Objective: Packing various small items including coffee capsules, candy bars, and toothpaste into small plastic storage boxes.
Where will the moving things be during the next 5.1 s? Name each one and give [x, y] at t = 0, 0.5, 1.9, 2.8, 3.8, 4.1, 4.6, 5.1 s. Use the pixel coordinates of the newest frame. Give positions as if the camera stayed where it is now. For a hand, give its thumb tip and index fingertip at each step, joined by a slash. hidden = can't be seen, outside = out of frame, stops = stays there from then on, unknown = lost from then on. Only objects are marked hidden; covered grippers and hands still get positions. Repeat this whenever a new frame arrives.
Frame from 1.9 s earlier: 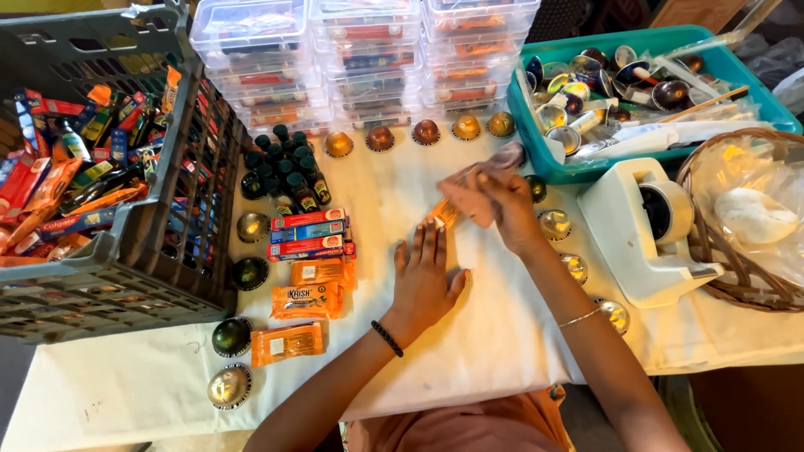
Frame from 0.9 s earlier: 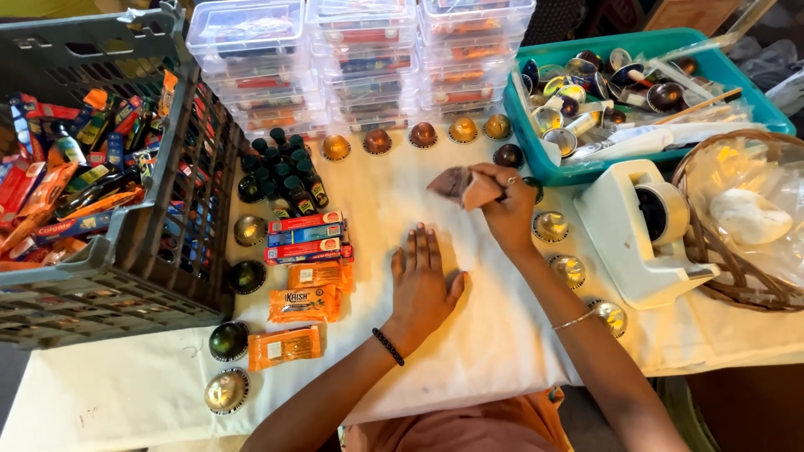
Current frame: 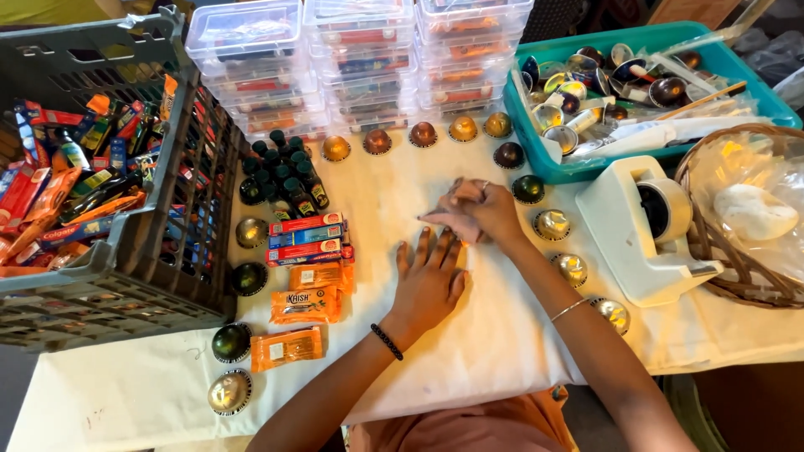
pink wiping cloth: [455, 217] [502, 191] [481, 194] [469, 197] [522, 184] [527, 193] [440, 231] [440, 215]
small orange Khish packet: hidden [429, 205] [449, 228] [448, 227] [456, 242] [456, 241] hidden hidden
left hand: [462, 276]/[456, 242] [463, 276]/[460, 252] [447, 260]/[431, 236] [454, 267]/[438, 245] [435, 268]/[470, 247] [481, 288]/[479, 249] [483, 302]/[463, 264] [473, 281]/[466, 280]
right hand: [455, 203]/[459, 192] [513, 175]/[516, 156] [489, 181]/[485, 154] [473, 196]/[474, 180] [542, 178]/[537, 162] [548, 185]/[548, 163] [444, 226]/[435, 209] [457, 205]/[462, 196]

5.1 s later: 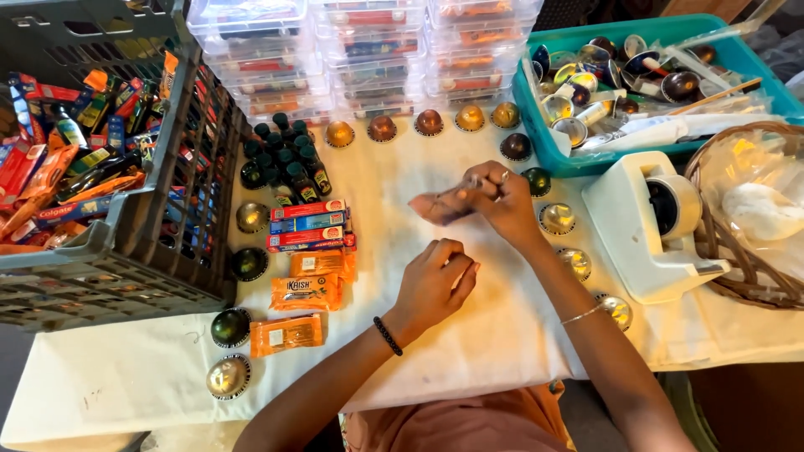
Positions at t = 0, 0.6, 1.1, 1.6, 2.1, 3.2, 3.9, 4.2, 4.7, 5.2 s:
pink wiping cloth: [445, 205] [439, 207] [458, 179] [487, 194] [449, 228] [467, 240] [458, 231] [484, 177] [437, 196] [472, 193]
small orange Khish packet: hidden hidden [449, 215] [437, 215] hidden [449, 265] [448, 176] [444, 161] [442, 162] [437, 199]
left hand: [476, 273]/[470, 271] [471, 269]/[465, 239] [461, 263]/[459, 238] [449, 251]/[439, 217] [457, 266]/[450, 250] [435, 259]/[438, 245] [427, 243]/[418, 195] [461, 255]/[459, 224] [458, 258]/[457, 227] [459, 249]/[437, 208]
right hand: [462, 195]/[468, 186] [462, 199]/[468, 171] [467, 181]/[469, 178] [499, 167]/[499, 153] [453, 216]/[451, 210] [464, 240]/[459, 225] [462, 230]/[468, 213] [488, 173]/[492, 167] [459, 211]/[449, 192] [482, 178]/[479, 178]

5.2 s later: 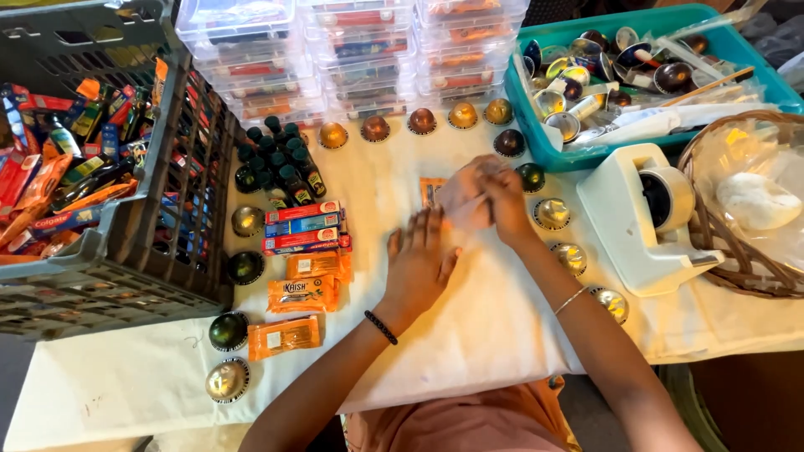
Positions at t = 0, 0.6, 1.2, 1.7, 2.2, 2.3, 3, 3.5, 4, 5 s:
pink wiping cloth: [469, 192] [451, 190] [471, 183] [435, 232] [454, 214] [469, 215] [442, 200] [448, 190] [435, 217] [456, 193]
small orange Khish packet: [433, 198] [449, 220] [453, 241] [458, 257] [461, 249] [462, 248] [466, 237] [465, 235] [456, 225] [439, 205]
left hand: [456, 249]/[433, 208] [457, 261]/[449, 231] [449, 257]/[431, 204] [466, 267]/[444, 230] [459, 259]/[422, 209] [461, 260]/[429, 212] [451, 267]/[459, 245] [452, 274]/[459, 252] [469, 278]/[467, 254] [466, 270]/[457, 238]
right hand: [479, 177]/[475, 178] [452, 184]/[457, 180] [491, 166]/[481, 162] [434, 213]/[448, 205] [477, 179]/[473, 188] [491, 177]/[478, 187] [444, 189]/[463, 187] [451, 177]/[465, 184] [438, 209]/[453, 197] [452, 187]/[450, 187]

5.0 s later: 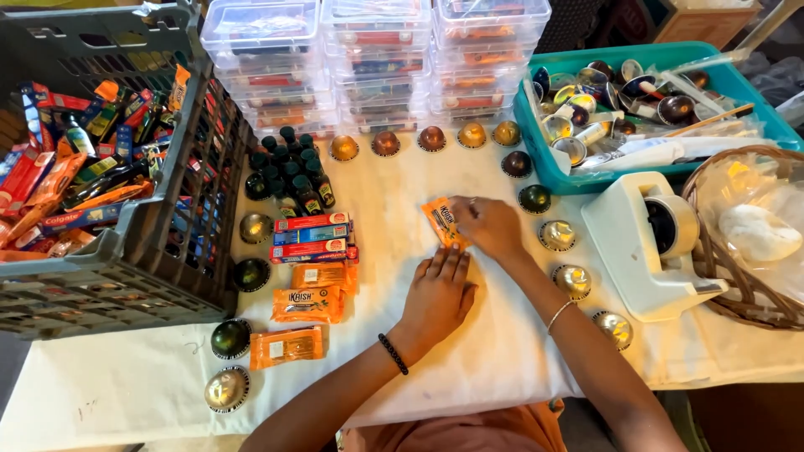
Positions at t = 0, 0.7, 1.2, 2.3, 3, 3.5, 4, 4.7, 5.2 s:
pink wiping cloth: [462, 211] [476, 229] [430, 216] [467, 187] [455, 228] [465, 225] [446, 217] [477, 207] [480, 193]
small orange Khish packet: [446, 222] [445, 237] [448, 247] [457, 256] [456, 256] [447, 232] [445, 242] [457, 229] [475, 216]
left hand: [472, 288]/[463, 256] [482, 302]/[465, 285] [474, 300]/[457, 260] [487, 305]/[471, 301] [478, 304]/[457, 283] [482, 305]/[468, 269] [467, 284]/[447, 248] [466, 284]/[441, 252] [465, 284]/[447, 250]
right hand: [459, 205]/[457, 205] [478, 199]/[468, 201] [432, 222]/[437, 207] [478, 197]/[472, 179] [452, 228]/[466, 228] [473, 218]/[475, 215] [442, 234]/[456, 208] [476, 197]/[485, 218] [487, 188]/[486, 191]

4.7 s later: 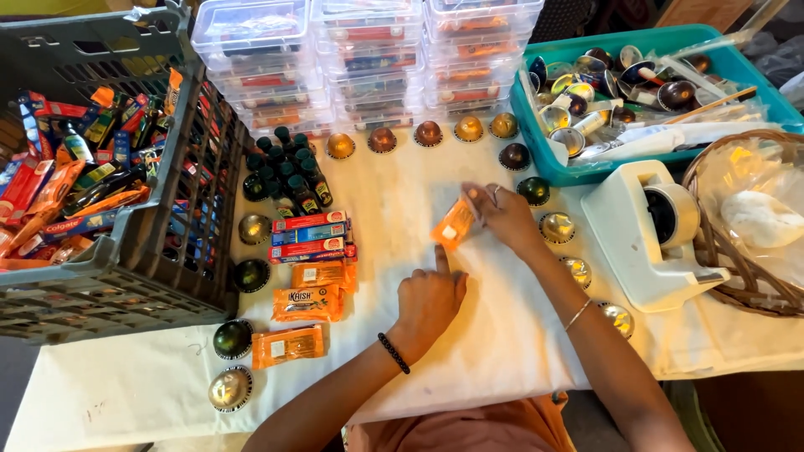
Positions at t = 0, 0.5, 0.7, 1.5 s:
pink wiping cloth: [474, 201] [476, 186] [461, 211] [449, 222]
small orange Khish packet: [454, 223] [471, 210] [453, 220] [448, 254]
left hand: [464, 279]/[438, 247] [463, 279]/[445, 245] [463, 277]/[439, 235] [467, 296]/[443, 271]
right hand: [472, 191]/[482, 211] [482, 181]/[481, 184] [465, 203]/[463, 204] [443, 229]/[462, 204]

